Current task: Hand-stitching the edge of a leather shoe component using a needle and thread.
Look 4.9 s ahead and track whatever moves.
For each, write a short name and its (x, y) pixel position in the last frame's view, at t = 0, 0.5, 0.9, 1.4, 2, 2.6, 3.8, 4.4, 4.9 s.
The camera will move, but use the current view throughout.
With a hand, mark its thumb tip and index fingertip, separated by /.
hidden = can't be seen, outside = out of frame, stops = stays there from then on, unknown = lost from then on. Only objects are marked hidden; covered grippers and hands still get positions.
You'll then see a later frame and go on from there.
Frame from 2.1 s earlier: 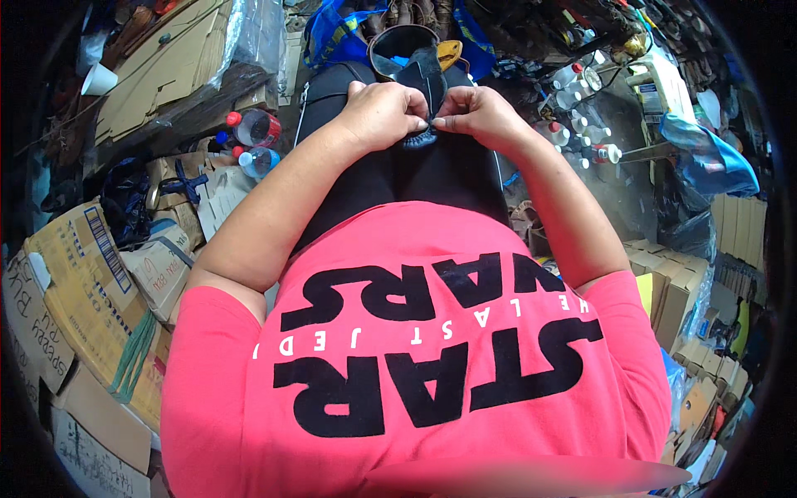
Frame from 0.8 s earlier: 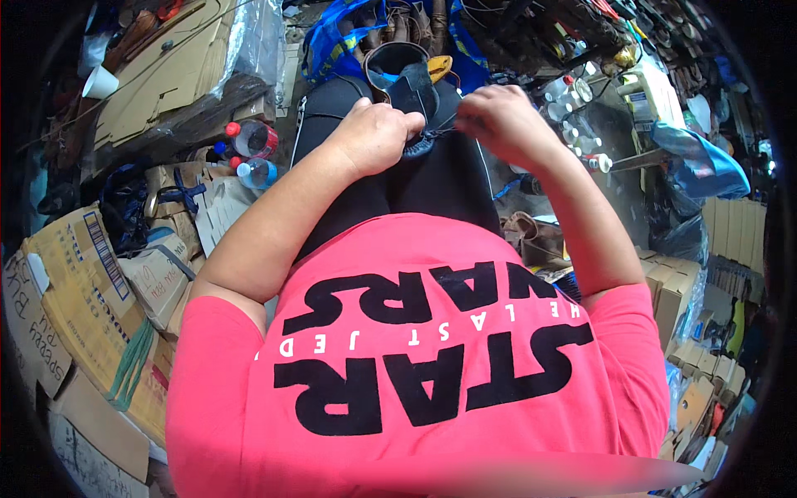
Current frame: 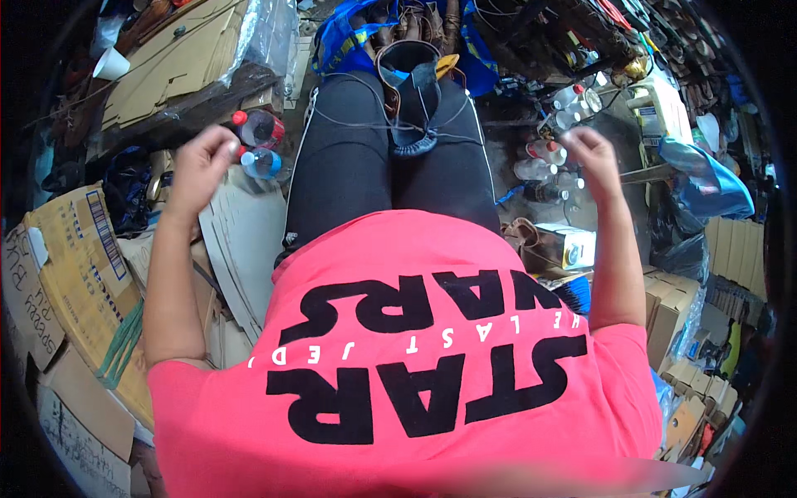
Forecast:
dark thread with needles: (417, 128) (413, 135) (427, 127) (440, 127) (432, 130) (423, 129) (403, 124) (386, 131) (386, 131)
left hand: (233, 146)/(234, 147) (300, 158)/(290, 151) (165, 100)/(151, 92) (427, 124)/(426, 112) (419, 132)/(436, 127) (417, 127)/(431, 116) (302, 54)/(292, 85) (401, 66)/(370, 61) (369, 74)/(354, 69)
right hand: (564, 136)/(561, 138) (532, 163)/(536, 164) (585, 209)/(588, 208) (460, 127)/(455, 119) (455, 142)/(445, 133) (459, 134)/(445, 131) (522, 172)/(535, 182) (465, 87)/(443, 70) (422, 135)/(439, 108)

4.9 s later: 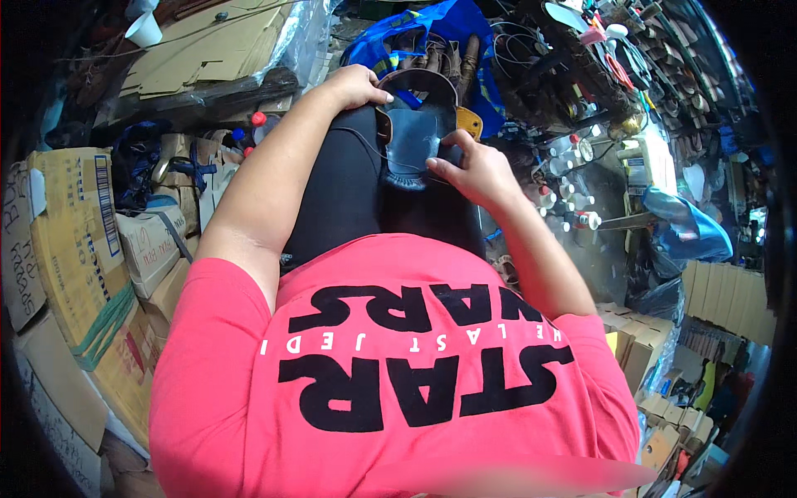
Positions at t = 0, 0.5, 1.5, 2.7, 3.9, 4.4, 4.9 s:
dark leather shoe: (417, 128) (431, 130) stops
dark thread with needles: (408, 163) (445, 168) stops
left hand: (388, 102)/(374, 94) (445, 161)/(449, 138) (447, 155)/(452, 151) (446, 158)/(455, 154) (406, 114)/(435, 112) (407, 162)/(417, 156) (407, 162)/(421, 160)
right hand: (434, 167)/(451, 144) (444, 177)/(459, 183) (471, 178)/(464, 168) (475, 175)/(463, 166) (460, 182)/(455, 171) (468, 186)/(453, 171) (472, 174)/(455, 170)

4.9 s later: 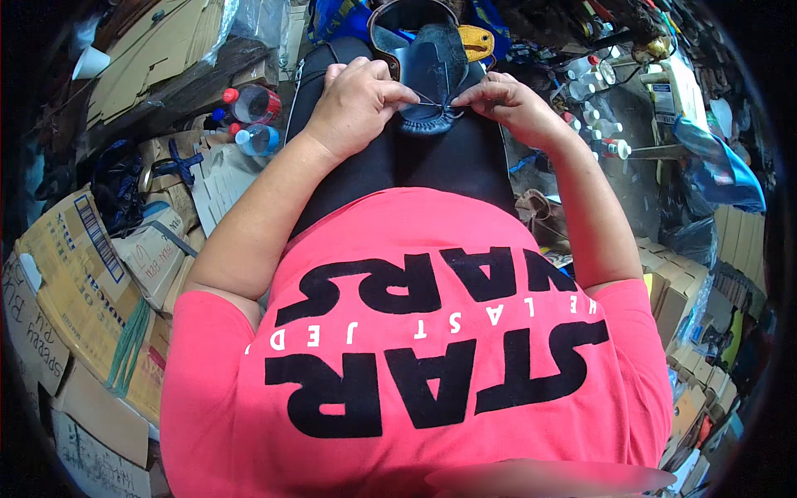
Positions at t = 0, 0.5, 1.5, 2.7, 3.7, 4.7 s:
dark leather shoe: (426, 66) (425, 66) (423, 60) (422, 66) (406, 55) (421, 72)
dark thread with needles: (437, 105) (439, 106) (437, 107) (450, 103) (485, 113) (451, 96)
left hand: (398, 105)/(415, 100) (410, 103)/(419, 99) (428, 111)/(423, 101) (414, 109)/(418, 109) (462, 154)/(449, 155) (435, 95)/(431, 78)
right hand: (479, 107)/(458, 105) (474, 115)/(452, 105) (444, 104)/(451, 101) (481, 96)/(482, 89) (537, 25)/(511, 41) (475, 90)/(467, 82)

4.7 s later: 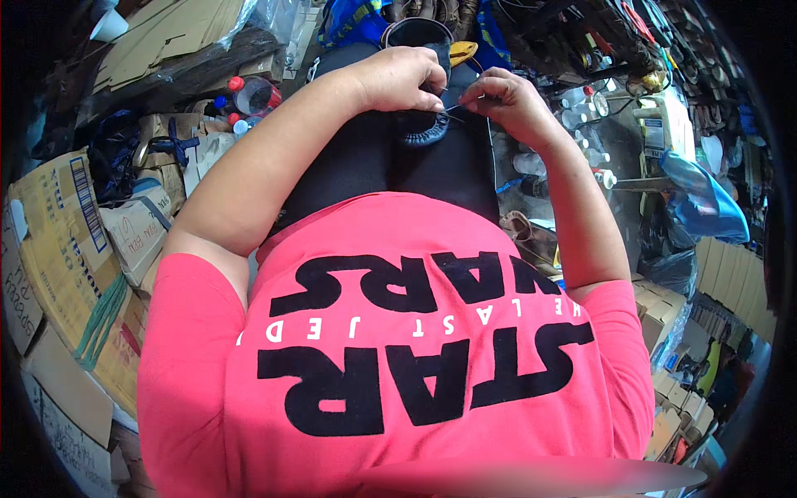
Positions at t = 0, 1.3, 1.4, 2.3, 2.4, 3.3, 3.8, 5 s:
dark thread with needles: (448, 110) (434, 114) (434, 114) (427, 115) (426, 113) (421, 115) (406, 105) (440, 127)
left hand: (433, 107)/(431, 91) (423, 110)/(436, 100) (423, 109)/(435, 101) (337, 113)/(340, 99) (312, 80)/(314, 73) (299, 52)/(307, 81) (392, 47)/(361, 39) (448, 114)/(447, 95)
right hand: (471, 106)/(464, 98) (457, 124)/(449, 123) (461, 123)/(450, 121) (561, 124)/(542, 113) (618, 128)/(602, 108) (531, 156)/(529, 161) (468, 64)/(427, 32) (447, 132)/(464, 133)

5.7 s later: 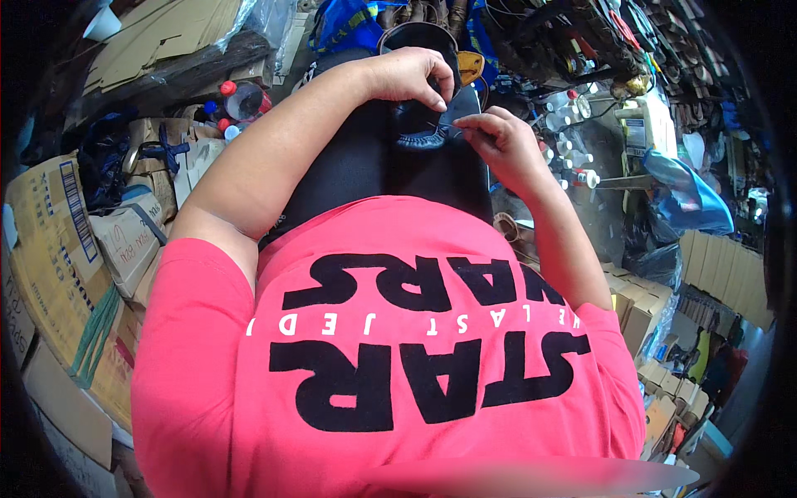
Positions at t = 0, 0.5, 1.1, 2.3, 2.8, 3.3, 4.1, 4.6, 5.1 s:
dark thread with needles: (442, 126) (446, 128) (440, 124) (422, 121) (428, 124) stops
left hand: (439, 110)/(443, 100) (439, 108)/(451, 105) (439, 110)/(450, 107) (379, 124)/(398, 116) (400, 120)/(412, 115) (406, 120)/(414, 115) (408, 125)/(415, 116) (418, 125)/(417, 113) (420, 122)/(418, 115)
right hand: (469, 136)/(462, 126) (472, 135)/(465, 125) (472, 123)/(459, 117) (454, 150)/(441, 129) (468, 129)/(448, 123) (464, 133)/(444, 125) (454, 140)/(444, 122) (450, 132)/(442, 115) (436, 128)/(445, 124)

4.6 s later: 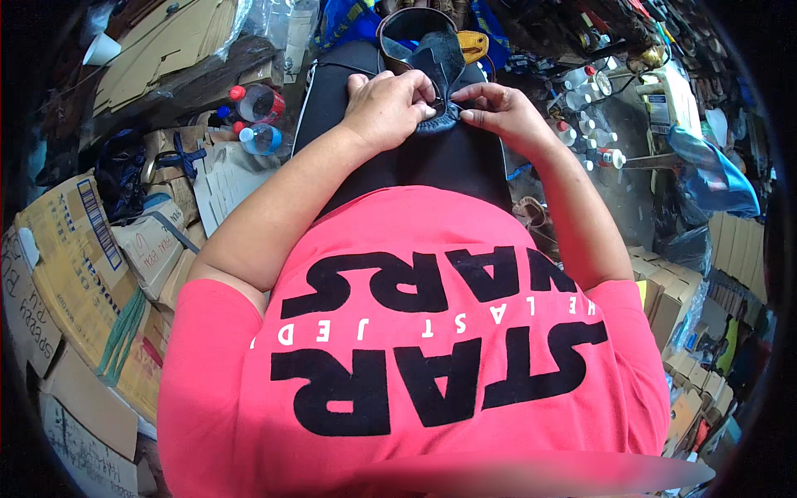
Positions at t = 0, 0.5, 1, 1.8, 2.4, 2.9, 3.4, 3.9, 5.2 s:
dark thread with needles: (446, 106) (441, 108) (455, 108) (448, 100) (441, 102) (418, 89) (441, 71) (441, 99) (449, 99)
left hand: (428, 112)/(426, 100) (430, 109)/(427, 102) (415, 103)/(413, 100) (421, 101)/(424, 101) (367, 96)/(367, 93) (401, 91)/(398, 84) (432, 54)/(447, 56) (358, 84)/(352, 81) (436, 98)/(437, 91)
right hand: (462, 116)/(453, 100) (448, 114)/(456, 109) (477, 121)/(483, 113) (468, 102)/(468, 94) (538, 100)/(536, 102) (426, 100)/(426, 83) (442, 81)/(440, 76) (523, 118)/(521, 116) (466, 104)/(458, 96)

